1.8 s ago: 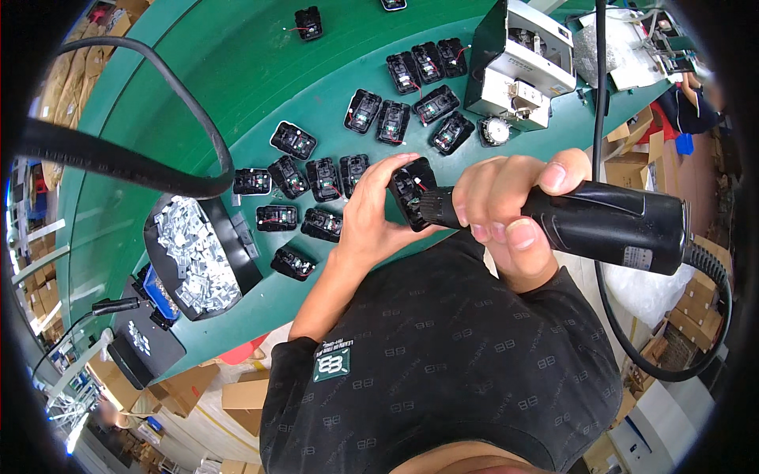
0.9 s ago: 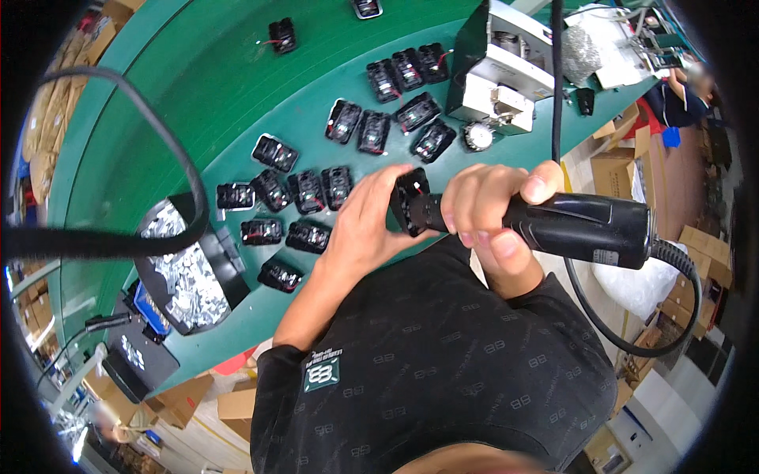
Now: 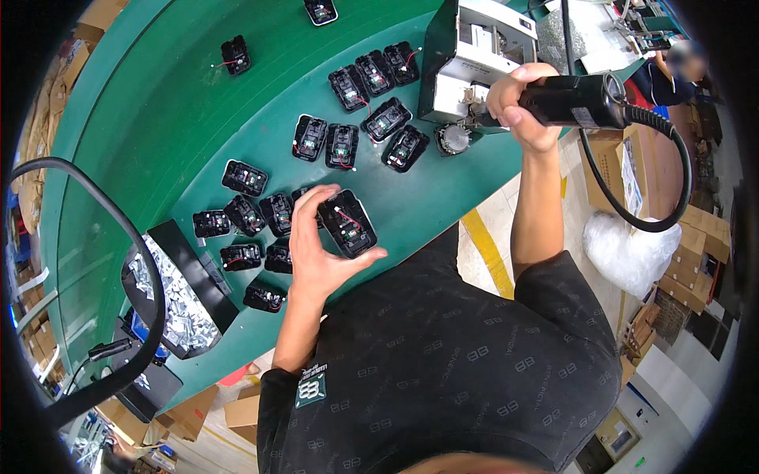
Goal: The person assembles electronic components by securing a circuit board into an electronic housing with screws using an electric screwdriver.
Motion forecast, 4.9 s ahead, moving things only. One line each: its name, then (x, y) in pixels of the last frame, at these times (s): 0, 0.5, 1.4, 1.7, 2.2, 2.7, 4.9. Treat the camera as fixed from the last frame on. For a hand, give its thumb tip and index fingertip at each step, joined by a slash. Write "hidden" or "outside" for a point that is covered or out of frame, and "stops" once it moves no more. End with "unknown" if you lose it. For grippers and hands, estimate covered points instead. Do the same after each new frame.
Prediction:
black electric screwdriver: (557, 103) (526, 55) (512, 250) (507, 249) (504, 259) (506, 261) (568, 108)
black electronic housing: (347, 223) (344, 227) (365, 224) (365, 222) (366, 220) (367, 220) (233, 244)
left hand: (385, 248)/(331, 193) (376, 250)/(326, 193) (394, 243)/(349, 186) (392, 241)/(350, 186) (386, 235)/(350, 186) (387, 236)/(351, 184) (256, 252)/(207, 237)
right hand: (505, 103)/(515, 61) (492, 57)/(495, 30) (474, 263)/(501, 203) (461, 263)/(489, 209) (448, 272)/(484, 223) (457, 277)/(487, 228) (535, 86)/(557, 67)

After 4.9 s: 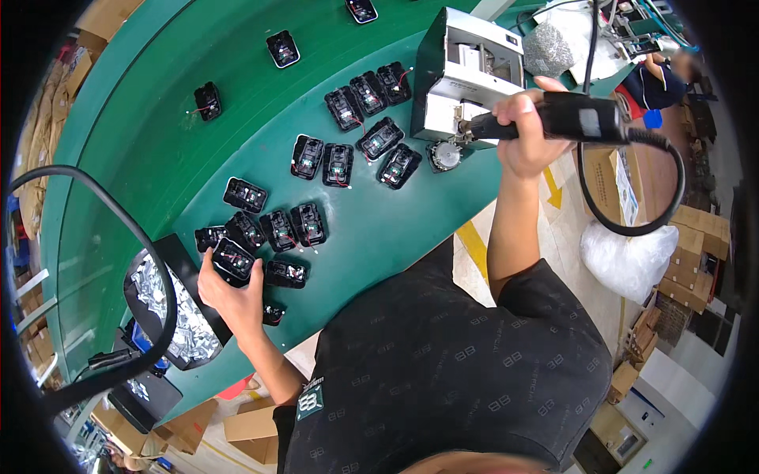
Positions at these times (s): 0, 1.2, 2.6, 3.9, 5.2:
black electric screwdriver: (551, 120) (520, 75) (491, 339) (547, 126) (553, 147)
black electronic housing: (208, 101) (201, 123) (372, 266) (369, 237) (361, 235)
left hand: (255, 267)/(207, 251) (210, 143)/(187, 110) (379, 280)/(360, 234) (384, 270)/(353, 202) (377, 263)/(343, 204)
right hand: (518, 100)/(539, 80) (476, 82)/(484, 61) (453, 352)/(492, 318) (511, 108)/(533, 85) (541, 144)/(547, 86)

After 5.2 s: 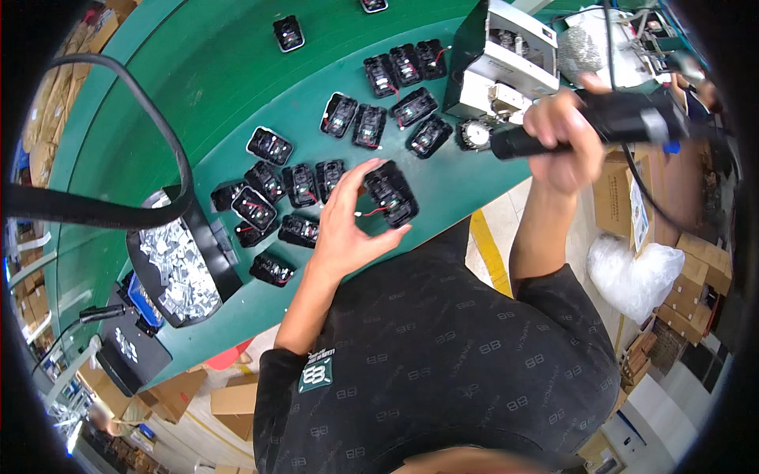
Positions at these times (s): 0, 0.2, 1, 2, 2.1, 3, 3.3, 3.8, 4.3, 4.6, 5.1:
black electric screwdriver: (587, 124) (587, 209) (558, 211) (583, 121) (582, 118) (552, 81) (551, 69) (558, 74) (625, 223) (581, 276) (576, 285)
black electronic housing: (390, 194) (403, 194) (400, 193) (281, 204) (289, 202) stops
black housing with white rim: (288, 33) (288, 33) (288, 33) (288, 33) (288, 33) (288, 33) (271, 41) (300, 95) (406, 200) (414, 211) (405, 199)
left hand: (401, 228)/(375, 162) (411, 223)/(395, 160) (413, 219)/(391, 156) (294, 224)/(257, 186) (294, 228)/(257, 188) (277, 80)/(251, 28) (275, 64)/(257, 32) (308, 131)/(257, 65) (413, 228)/(394, 160) (419, 235)/(410, 172) (413, 225)/(396, 160)
right hand: (577, 119)/(584, 70) (579, 232)/(619, 177) (508, 230)/(550, 191) (557, 100)/(579, 81) (555, 96)/(577, 78) (519, 78)/(529, 56) (515, 67)/(527, 48) (523, 68)/(534, 52) (626, 229)/(665, 172) (551, 299)/(603, 265) (565, 323)/(611, 290)

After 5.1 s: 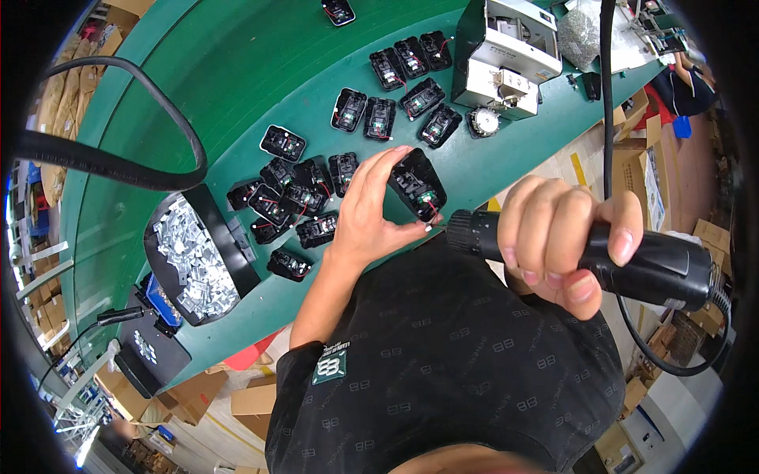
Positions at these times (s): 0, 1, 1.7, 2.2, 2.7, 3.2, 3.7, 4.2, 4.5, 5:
black electric screwdriver: (589, 252) (585, 210) (594, 201) (588, 181) (588, 173) (594, 168) (597, 142) (600, 140) (596, 131) (605, 143)
black housing with white rim: (416, 185) (406, 190) (406, 188) (404, 191) (397, 194) (402, 188) (389, 166) stops
black electronic housing: (338, 11) (338, 11) (338, 11) (338, 11) (338, 11) (338, 11) (338, 11) (311, 29) (313, 40) (398, 278)
small circuit board with red wire: (426, 199) (421, 213) (425, 214) (424, 215) (416, 216) (421, 199) (423, 183) stops
left hand: (427, 213)/(405, 148) (420, 229)/(425, 194) (421, 228)/(424, 194) (422, 229)/(422, 196) (414, 231)/(412, 200) (414, 217)/(413, 193) (380, 155)/(370, 115) (316, 50)/(292, 16) (313, 68)/(296, 28) (372, 336)/(395, 229)
right hand: (581, 295)/(625, 255) (578, 239)/(623, 181) (599, 229)/(637, 175) (601, 199)/(621, 141) (596, 189)/(614, 127) (585, 167)/(608, 118) (589, 141)/(603, 105) (583, 142)/(594, 107) (581, 134)/(590, 95) (595, 164)/(608, 114)

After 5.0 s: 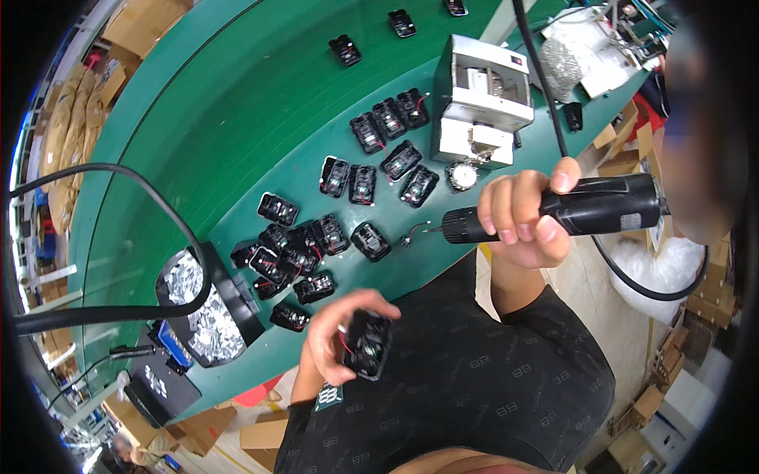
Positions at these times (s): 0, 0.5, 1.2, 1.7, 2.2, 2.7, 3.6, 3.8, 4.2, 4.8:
black electric screwdriver: (557, 211) (553, 251) (491, 309) (486, 305) (495, 308) (571, 276) (536, 107) (524, 97) (566, 196) (509, 287)
black electronic housing: (368, 344) (383, 298) (381, 272) (384, 271) (390, 269) (411, 269) (362, 255) (367, 256) (378, 251) (390, 249)
left hand: (356, 384)/(373, 294) (391, 321)/(377, 265) (403, 290)/(367, 249) (405, 288)/(370, 247) (407, 292)/(376, 247) (419, 296)/(409, 242) (377, 297)/(357, 217) (392, 288)/(358, 221) (402, 274)/(363, 218) (406, 268)/(373, 215)
right hand: (545, 234)/(562, 179) (564, 275)/(599, 215) (474, 345)/(507, 307) (466, 342)/(497, 304) (458, 344)/(492, 324) (561, 309)/(604, 248) (503, 112)/(509, 77) (491, 102)/(497, 72) (562, 196)/(577, 125) (487, 308)/(524, 259)

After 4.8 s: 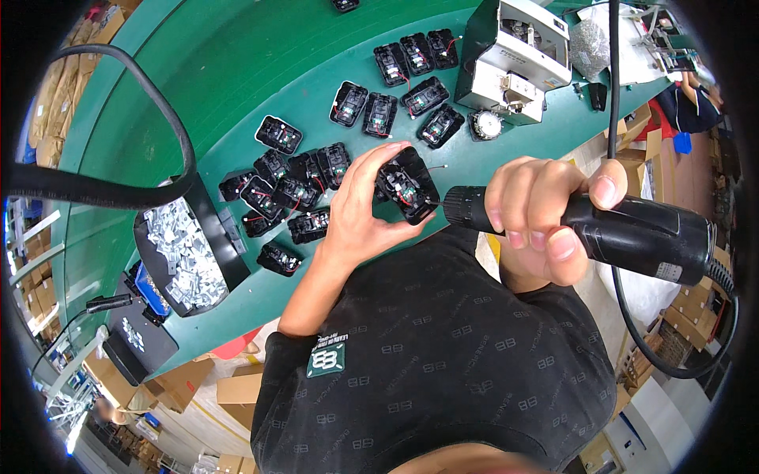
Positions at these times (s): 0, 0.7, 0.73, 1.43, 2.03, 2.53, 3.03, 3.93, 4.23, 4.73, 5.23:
black electric screwdriver: (584, 225) (565, 225) (566, 227) (598, 113) (583, 82) (582, 80) (637, 158) (596, 249) (596, 247) (603, 129) (588, 106)
black electronic housing: (409, 185) (399, 188) (400, 188) (306, 120) (318, 132) stops
black electronic housing: (345, 4) (345, 4) (345, 4) (345, 4) (345, 4) (324, 4) (393, 142) (441, 193) (423, 190) (395, 186) (390, 175)
left hand: (422, 210)/(398, 142) (425, 207)/(393, 145) (425, 208)/(390, 146) (322, 144)/(293, 92) (313, 85)/(272, 35) (330, 23)/outside (394, 174)/(369, 90) (449, 226)/(445, 151) unknown
right hand: (552, 250)/(606, 194) (513, 250)/(569, 213) (513, 253)/(568, 215) (569, 90)/(594, 72) (549, 74)/(564, 49) (542, 67)/(555, 51) (616, 148)/(637, 93) (557, 266)/(610, 224) (560, 266)/(612, 229) (576, 109)/(593, 87) (551, 81)/(575, 60)

